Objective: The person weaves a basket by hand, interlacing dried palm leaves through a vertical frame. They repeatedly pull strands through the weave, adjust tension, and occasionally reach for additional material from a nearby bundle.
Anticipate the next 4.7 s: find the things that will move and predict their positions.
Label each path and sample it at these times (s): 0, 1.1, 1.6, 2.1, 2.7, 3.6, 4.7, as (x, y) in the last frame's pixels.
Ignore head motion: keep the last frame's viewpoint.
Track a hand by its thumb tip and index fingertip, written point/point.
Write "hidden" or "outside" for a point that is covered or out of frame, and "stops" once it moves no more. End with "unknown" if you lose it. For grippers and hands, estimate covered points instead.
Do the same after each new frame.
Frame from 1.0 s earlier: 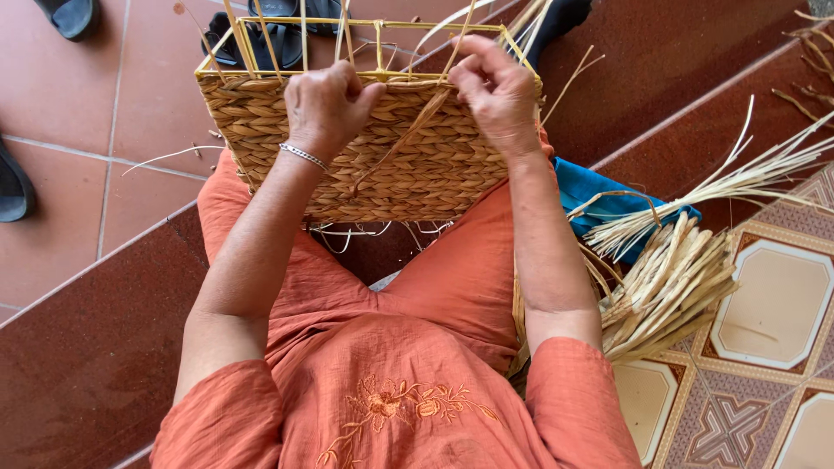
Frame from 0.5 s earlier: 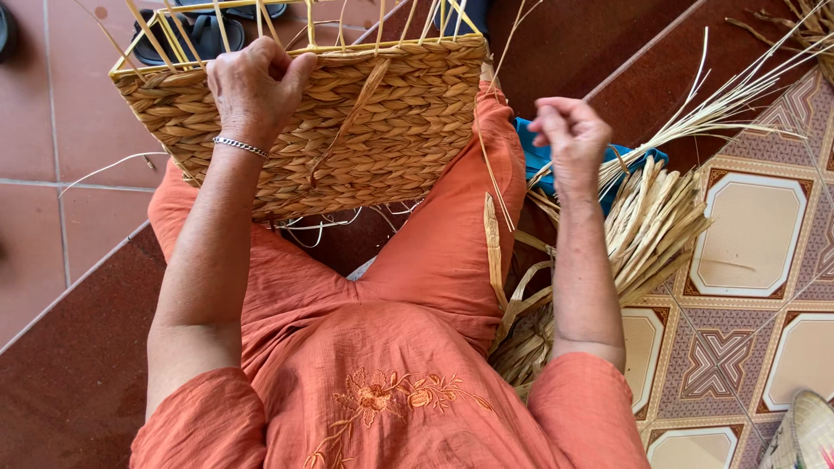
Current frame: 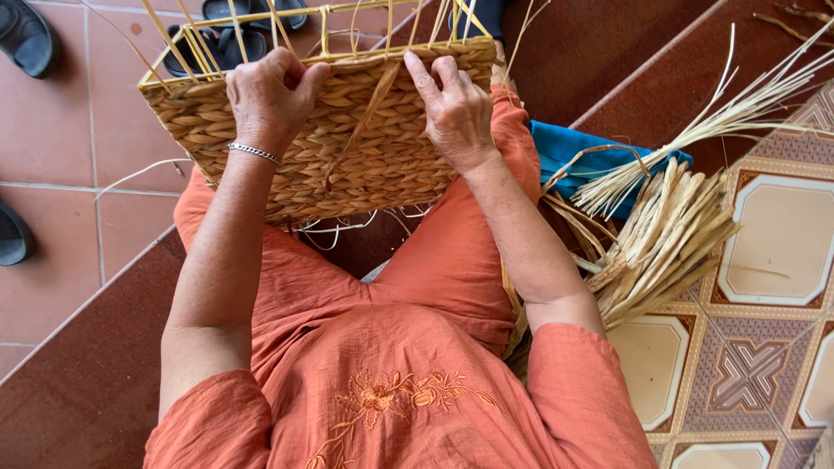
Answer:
woven basket with yellow frame: (332, 133) (319, 156) (333, 150) (337, 137) stops
long dried leaf strand: (593, 150) (593, 150) (601, 185) (596, 259) (515, 252) (368, 246) (327, 178)
left hand: (326, 66)/(301, 82) (266, 117)/(263, 119) (277, 131)/(276, 125) (456, 241)/(463, 228) (411, 210)/(417, 201) (374, 218)/(390, 216) (316, 260)/(314, 278)
right hand: (430, 80)/(405, 48) (514, 314)/(521, 318) (535, 199)/(542, 205) (611, 233)/(610, 226) (561, 280)/(642, 274) (392, 208)/(376, 180) (487, 45)/(475, 60)

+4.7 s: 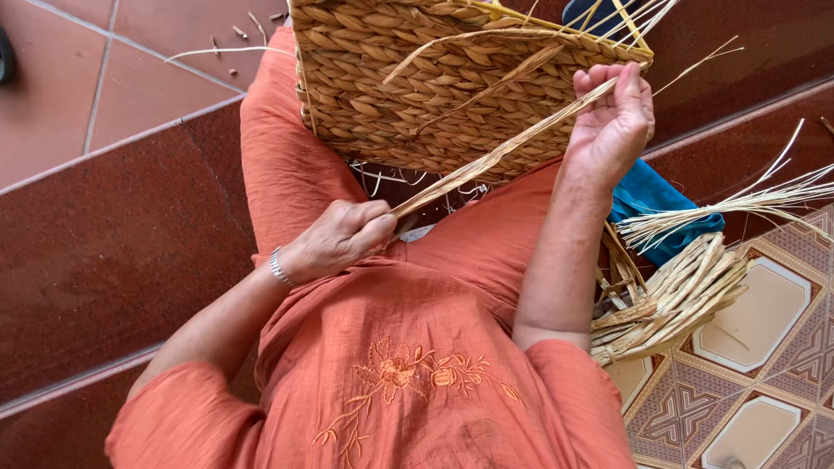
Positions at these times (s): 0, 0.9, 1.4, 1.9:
woven basket with yellow frame: (456, 89) (456, 89) (459, 77) (459, 69)
long dried leaf strand: (498, 152) (329, 140) (383, 61) (391, 45)
left hand: (391, 217)/(377, 233) (454, 126)/(456, 92) (520, 35)/(517, 24) (546, 32)/(538, 26)
right hand: (634, 67)/(614, 77) (491, 118)/(494, 108) (548, 39)/(565, 23) (559, 44)/(569, 42)

